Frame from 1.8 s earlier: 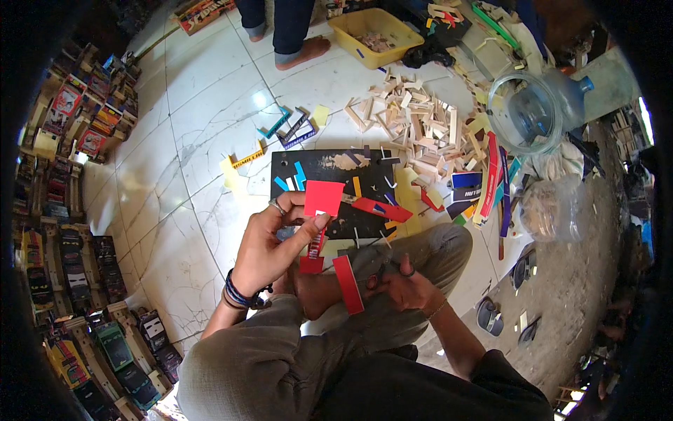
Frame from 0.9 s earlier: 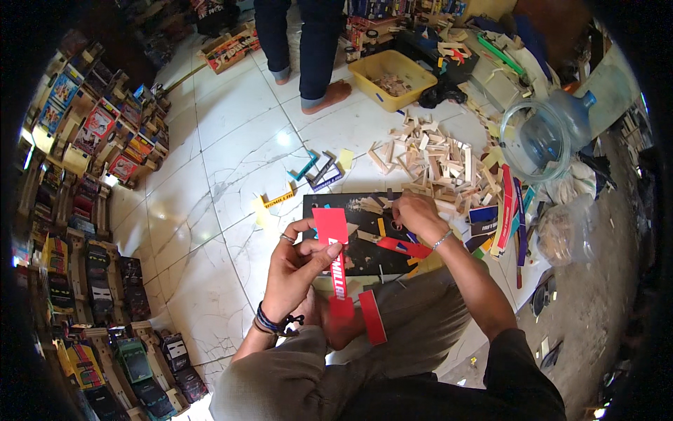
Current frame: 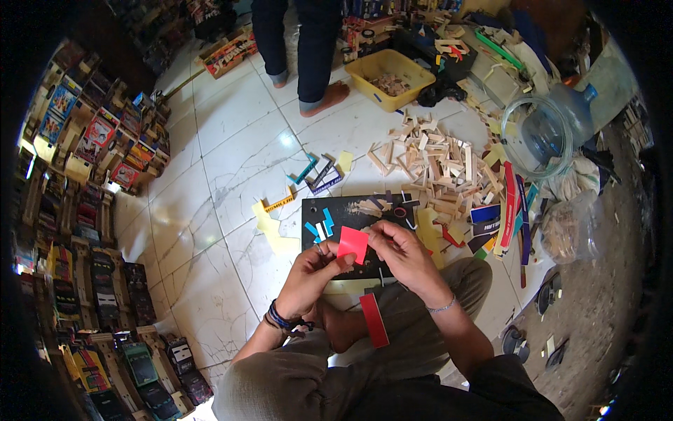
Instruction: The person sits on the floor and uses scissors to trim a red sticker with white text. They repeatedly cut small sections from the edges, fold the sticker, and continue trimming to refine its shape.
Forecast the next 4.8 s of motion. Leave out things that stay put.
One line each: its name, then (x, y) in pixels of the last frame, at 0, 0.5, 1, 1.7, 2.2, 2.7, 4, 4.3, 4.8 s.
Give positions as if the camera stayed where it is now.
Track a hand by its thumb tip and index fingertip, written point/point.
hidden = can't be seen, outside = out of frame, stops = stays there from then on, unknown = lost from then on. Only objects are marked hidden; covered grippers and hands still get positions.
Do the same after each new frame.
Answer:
red sticker with white text on a small wooden frame: (353, 247) (355, 244) (363, 248) (347, 230) (376, 227) (381, 232) (374, 254) stops
left hand: (349, 259)/(351, 256) (350, 256)/(351, 256) (351, 263)/(354, 260) (335, 265)/(327, 250) (354, 279)/(352, 251) (353, 286)/(354, 261) (346, 268)/(350, 265) (339, 260)/(342, 256) (347, 279)/(349, 257)
right hand: (369, 233)/(363, 234) (355, 239)/(361, 241) (368, 238)/(363, 247) (392, 245)/(380, 237) (350, 275)/(356, 258) (346, 281)/(356, 268) (378, 252)/(373, 250) (381, 251)/(372, 250) (387, 245)/(373, 243)

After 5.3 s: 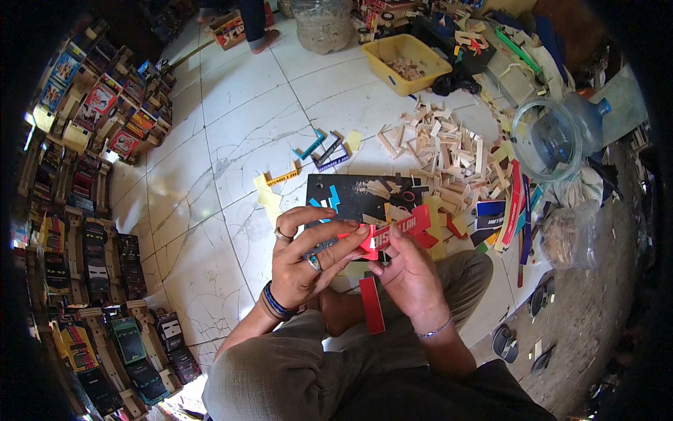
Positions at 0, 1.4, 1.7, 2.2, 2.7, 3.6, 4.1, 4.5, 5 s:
red sticker with white text on a small wooden frame: (390, 234) (398, 225) (400, 224) (395, 226) (394, 232) (393, 232) (390, 219) stops
left hand: (356, 258)/(366, 233) (361, 259)/(369, 236) (363, 261)/(372, 235) (368, 270)/(372, 234) (359, 275)/(355, 244) (354, 263)/(357, 246) (353, 266)/(354, 248) (354, 266)/(350, 245) (352, 260)/(350, 227)
right hand: (399, 228)/(384, 225) (401, 225)/(395, 218) (403, 224)/(396, 218) (392, 228)/(388, 223) (391, 238)/(385, 226) (387, 234)/(385, 233) (386, 243)/(374, 223) (376, 249)/(369, 229) (391, 233)/(374, 226)

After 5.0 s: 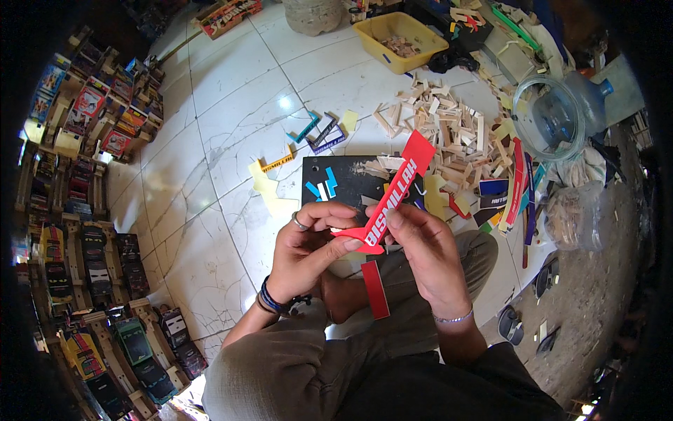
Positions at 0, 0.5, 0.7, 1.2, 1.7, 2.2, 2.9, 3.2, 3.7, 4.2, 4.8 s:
red sticker with white text on a small wooden frame: (390, 201) (390, 205) (383, 197) (350, 170) (363, 183) (380, 203) (374, 203) (358, 187) (370, 189) (378, 194) (388, 214)
left hand: (351, 246)/(348, 211) (352, 252)/(352, 225) (349, 248)/(349, 229) (348, 236)/(349, 222) (349, 240)/(350, 228) (359, 255)/(362, 239) (346, 241)/(347, 221) (348, 234)/(346, 218) (358, 247)/(358, 228) (355, 248)/(353, 233) (347, 239)/(341, 219)
right hand: (392, 216)/(373, 209) (390, 220)/(374, 211) (387, 222)/(381, 209) (369, 238)/(373, 221) (373, 238)/(377, 228) (382, 225)/(387, 221) (399, 206)/(396, 204) (389, 222)/(387, 210) (365, 229)/(386, 191) (384, 208)/(380, 192) (398, 204)/(382, 200)

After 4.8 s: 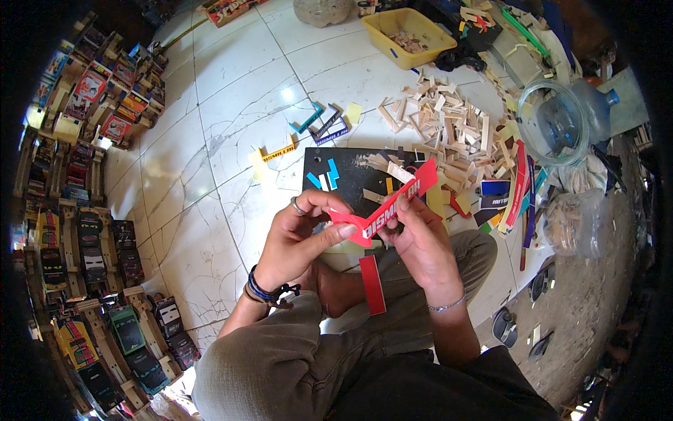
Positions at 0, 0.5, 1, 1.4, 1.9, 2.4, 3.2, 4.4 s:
red sticker with white text on a small wooden frame: (391, 208) (385, 194) (332, 199) (338, 199) (332, 207) (321, 215) (328, 214) (330, 196)
dark-handled scissors: (407, 175) (407, 175) (407, 175) (407, 179) (413, 180) (366, 244) (354, 231) (362, 236)
left hand: (349, 232)/(343, 211) (344, 223)/(333, 173) (298, 182)/(314, 173) (328, 198)/(324, 169) (320, 192)/(325, 160) (315, 186)/(322, 175) (323, 190)/(322, 168) (331, 194)/(325, 176)
right hand: (402, 199)/(386, 194) (415, 191)/(400, 187) (337, 241)/(333, 228) (411, 184)/(415, 173) (418, 195)/(411, 192) (367, 272)/(368, 256) (355, 263)/(366, 251) (366, 262)/(371, 263)

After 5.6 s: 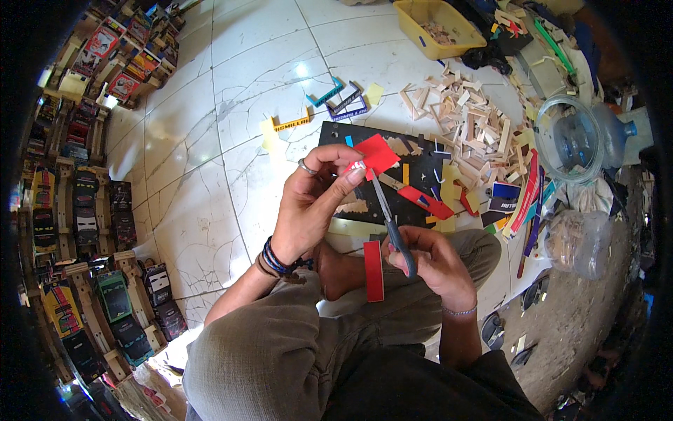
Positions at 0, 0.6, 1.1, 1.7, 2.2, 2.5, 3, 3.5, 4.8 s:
red sticker with white text on a small wooden frame: (361, 168) (361, 168) (361, 171) (353, 198) (365, 204) (358, 216) (362, 232) (363, 240) (382, 212)
left hand: (357, 177)/(356, 155) (357, 176)/(357, 155) (353, 175)/(358, 159) (352, 176)/(354, 153) (364, 198)/(367, 172) (366, 198)/(359, 172) (373, 199)/(371, 178) (372, 200)/(377, 173) (379, 208)/(376, 176)
right hand: (390, 255)/(390, 253) (387, 254)/(388, 255) (393, 260)/(394, 256) (392, 213)/(397, 207) (427, 178)/(425, 159) (406, 205)/(398, 184) (409, 211)/(404, 187) (403, 206)/(404, 194) (403, 197)/(404, 185)

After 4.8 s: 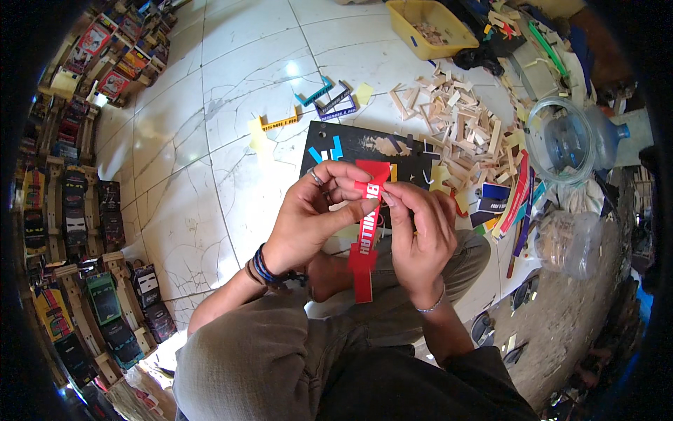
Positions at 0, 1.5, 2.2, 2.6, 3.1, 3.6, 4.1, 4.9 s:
red sticker with white text on a small wooden frame: (369, 214) (367, 178) (363, 177) (362, 174) (366, 174) (367, 177) (368, 177) (361, 204)
left hand: (366, 209)/(364, 177) (367, 202)/(345, 158) (357, 199)/(338, 152) (358, 198)/(340, 151) (361, 201)/(343, 154) unknown
right hand: (391, 199)/(392, 187) (379, 197)/(387, 183) (362, 202)/(377, 183) (366, 197)/(389, 174) (374, 196)/(385, 178) (378, 201)/(388, 183) (375, 204)/(389, 186) (380, 190)/(385, 179)

